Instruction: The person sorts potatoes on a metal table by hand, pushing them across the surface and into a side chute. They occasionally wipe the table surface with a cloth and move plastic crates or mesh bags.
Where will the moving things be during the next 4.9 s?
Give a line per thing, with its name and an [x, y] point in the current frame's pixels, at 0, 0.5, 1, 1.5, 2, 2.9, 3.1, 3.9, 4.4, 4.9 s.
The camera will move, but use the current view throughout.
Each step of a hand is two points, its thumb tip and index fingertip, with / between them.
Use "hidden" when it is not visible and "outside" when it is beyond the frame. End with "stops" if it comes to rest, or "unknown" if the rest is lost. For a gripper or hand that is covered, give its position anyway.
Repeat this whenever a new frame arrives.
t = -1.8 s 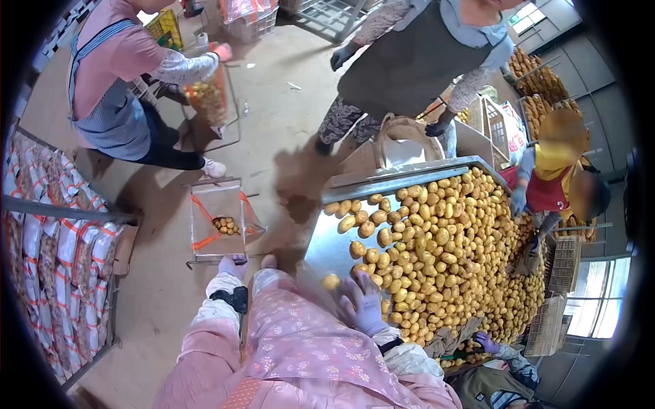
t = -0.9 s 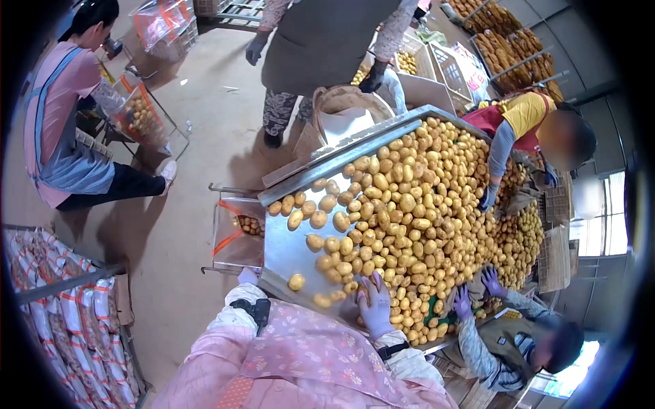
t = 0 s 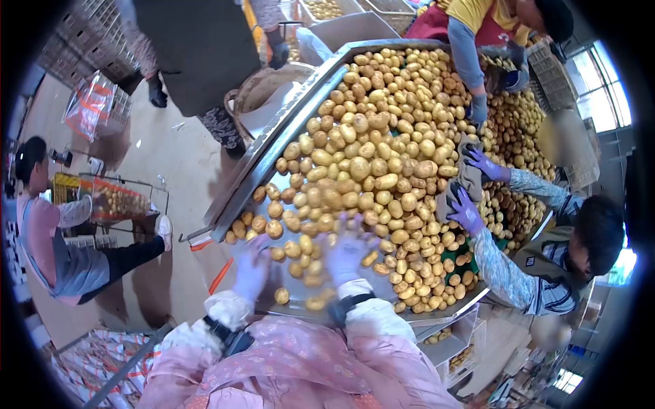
left hand: [264, 251]/[261, 236] [311, 230]/[313, 206] [286, 251]/[285, 241] [357, 320]/[360, 327] [289, 309]/[306, 299] [295, 248]/[296, 232] [329, 297]/[342, 282] [268, 256]/[279, 244] [363, 207]/[374, 189] [269, 271]/[284, 257]
right hand: [324, 239]/[346, 216] [364, 177]/[366, 163] [373, 264]/[382, 250] [356, 329]/[369, 319] [420, 324]/[437, 314] [349, 282]/[353, 269] [355, 303]/[356, 294] [350, 269]/[353, 256] [371, 220]/[391, 202] [367, 248]/[375, 232]

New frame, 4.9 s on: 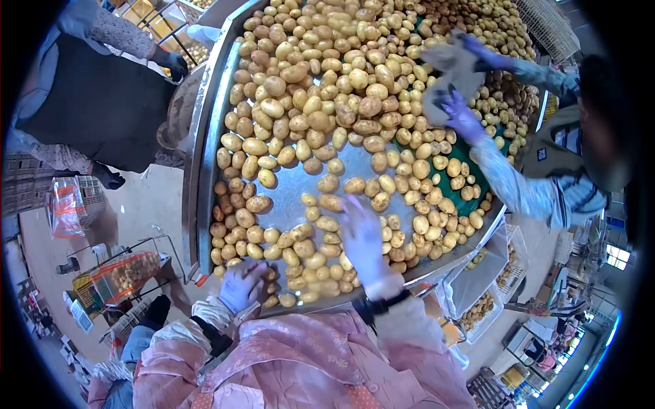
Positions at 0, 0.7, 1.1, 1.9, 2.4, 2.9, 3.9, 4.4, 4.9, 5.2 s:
left hand: [259, 283]/[265, 265] [274, 216]/[277, 205] [349, 293]/[363, 271] [318, 229]/[316, 217] [297, 273]/[303, 259] [265, 231]/[256, 207] [335, 263]/[335, 248] [276, 209]/[277, 195] [370, 303]/[371, 296] [299, 311]/[310, 298]
right hand: [342, 223]/[342, 203] [500, 286]/[512, 282] [380, 267]/[381, 253] [350, 259]/[352, 250] [411, 272]/[409, 262] [464, 276]/[459, 271] [349, 271]/[358, 253] [423, 314]/[438, 301] [378, 312]/[388, 297] [411, 319]/[420, 310]

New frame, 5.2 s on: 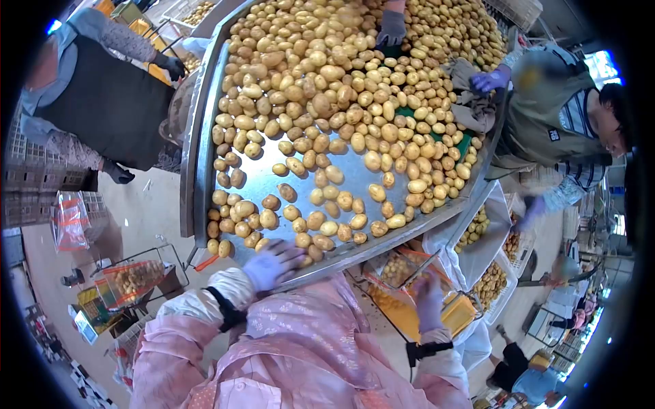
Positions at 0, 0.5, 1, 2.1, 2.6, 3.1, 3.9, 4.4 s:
left hand: [293, 274]/[304, 259] [285, 224]/[286, 205] [259, 90]/[253, 78] [312, 209]/[316, 197] [269, 232]/[273, 215] [334, 219]/[350, 227] [226, 176]/[225, 159] [251, 162]/[250, 139]
right hand: [416, 282]/[424, 272] [329, 218]/[334, 195] [287, 80]/[294, 64] [381, 227]/[367, 222] [470, 227]/[462, 223] [343, 228]/[345, 212] [349, 154]/[348, 133] [347, 172]/[345, 150]

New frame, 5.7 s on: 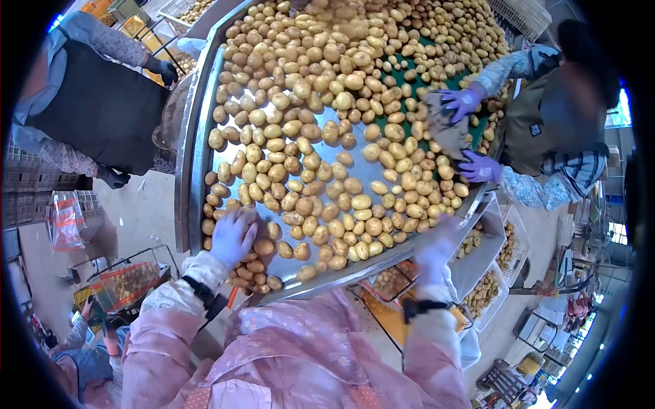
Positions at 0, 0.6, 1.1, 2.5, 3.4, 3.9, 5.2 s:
left hand: [257, 232]/[256, 214] [249, 243]/[250, 221] [278, 182]/[279, 167] [213, 204]/[208, 187] [225, 181]/[224, 165] [244, 192]/[238, 169] [271, 221]/[280, 217]
right hand: [423, 228]/[439, 218] [348, 159]/[349, 135] [351, 216]/[356, 192] [417, 238]/[426, 225] [264, 195]/[259, 184] [482, 272]/[498, 266] [447, 241]/[454, 232]

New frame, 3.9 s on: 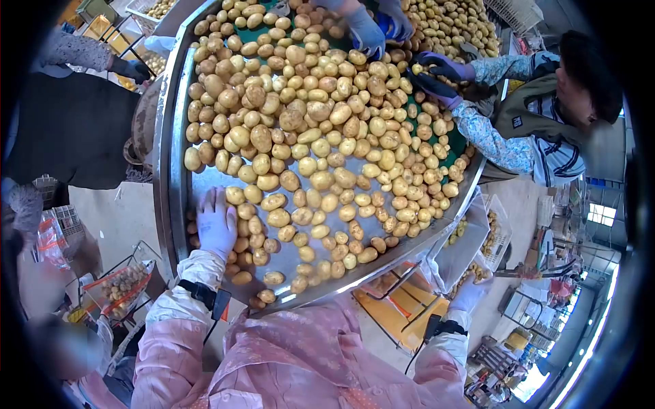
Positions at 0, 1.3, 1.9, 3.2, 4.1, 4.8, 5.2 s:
left hand: [230, 211]/[221, 187] [265, 248]/[272, 239] [302, 258]/[310, 242] [270, 185]/[276, 163] [259, 147]/[268, 124] [288, 287]/[299, 268] [286, 301]/[296, 286]
right hand: [471, 272]/[486, 266] [440, 249]/[445, 239] [384, 213]/[389, 195] [439, 227]/[449, 219] [309, 186]/[315, 158] [443, 240]/[451, 232] [294, 246]/[304, 219]

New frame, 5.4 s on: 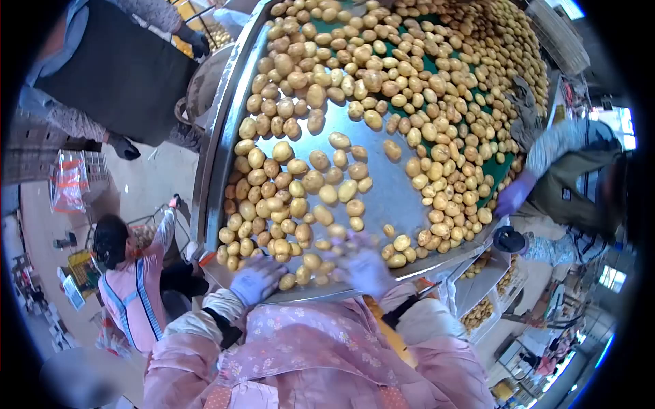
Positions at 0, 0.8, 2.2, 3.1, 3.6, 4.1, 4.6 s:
left hand: [276, 285]/[286, 272] [305, 263]/[317, 251] [274, 156]/[267, 132] [319, 284]/[334, 270] [257, 234]/[261, 214] [262, 260]/[267, 242] [322, 177]/[332, 152]
right hand: [338, 265]/[335, 242] [371, 237]/[359, 235] [364, 137]/[376, 119] [395, 252]/[375, 247] [450, 251]/[468, 241] [392, 206]/[400, 182] [394, 208]/[405, 187]

